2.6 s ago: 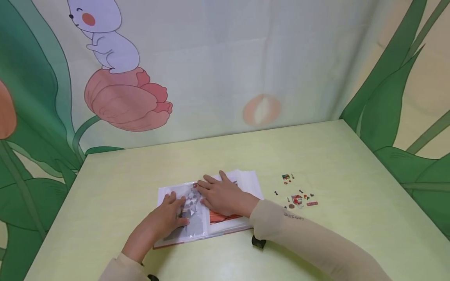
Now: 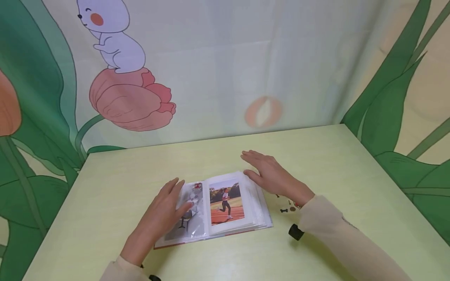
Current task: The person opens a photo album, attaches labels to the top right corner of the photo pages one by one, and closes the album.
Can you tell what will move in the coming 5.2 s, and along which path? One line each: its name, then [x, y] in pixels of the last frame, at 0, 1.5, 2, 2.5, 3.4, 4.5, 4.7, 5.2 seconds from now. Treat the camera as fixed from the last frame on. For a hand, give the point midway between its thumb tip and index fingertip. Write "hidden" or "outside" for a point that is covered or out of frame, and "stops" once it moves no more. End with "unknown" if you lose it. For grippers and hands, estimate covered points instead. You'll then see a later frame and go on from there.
left hand: [187, 187] [235, 186] [256, 190] [267, 193] stops
right hand: [236, 161] [284, 179] [284, 189] [282, 194] stops

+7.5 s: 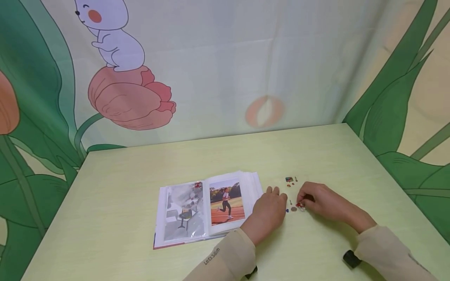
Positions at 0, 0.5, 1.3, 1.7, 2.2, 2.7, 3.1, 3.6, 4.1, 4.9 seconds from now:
red and white cartoon sticker: [300, 205] [305, 207] [311, 211] [311, 212] [304, 207] [286, 198] [273, 189] [258, 184] [247, 178] [236, 178]
left hand: [270, 197] [269, 197] [271, 198] [272, 190] [270, 184] [237, 183] [221, 185] [219, 192] [223, 195] [225, 198]
right hand: [287, 195] [293, 199] [299, 203] [297, 201] [292, 198] [276, 191] [263, 183] [251, 176] [239, 170] [228, 171]

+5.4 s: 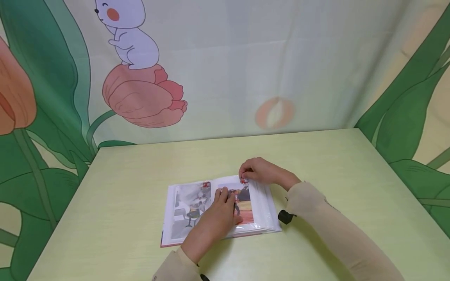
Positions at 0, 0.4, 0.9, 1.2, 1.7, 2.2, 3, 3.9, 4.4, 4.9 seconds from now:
right hand: [235, 173] [234, 171] [237, 177] [237, 181] [238, 173] [237, 187] [238, 180] [238, 177] [238, 187] [238, 184]

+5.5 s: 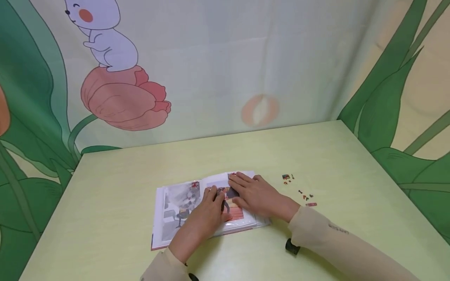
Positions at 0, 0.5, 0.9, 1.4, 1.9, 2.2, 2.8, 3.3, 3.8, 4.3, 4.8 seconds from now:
left hand: [223, 197] [223, 197] [223, 197] [223, 196] [217, 191] [204, 187] [171, 188] stops
right hand: [225, 183] [226, 179] [228, 176] [232, 174] [242, 169] [245, 169] [246, 177] [243, 181] [242, 184] stops

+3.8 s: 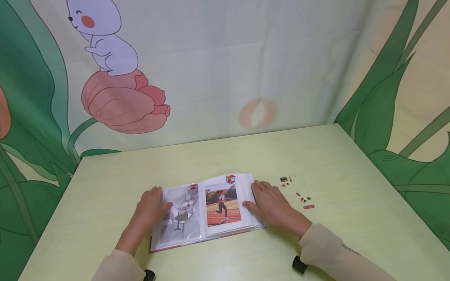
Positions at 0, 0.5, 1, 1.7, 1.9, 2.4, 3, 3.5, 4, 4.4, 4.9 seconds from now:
white photo album: [205, 211] [205, 211] [205, 211] [205, 210] [205, 209] [209, 209] [216, 207] [225, 206] [230, 204] [231, 200] [230, 200]
left hand: [167, 189] [167, 191] [167, 188] [161, 181] [162, 179] [171, 179] [185, 184] [201, 185] [219, 187] [234, 191] [236, 197]

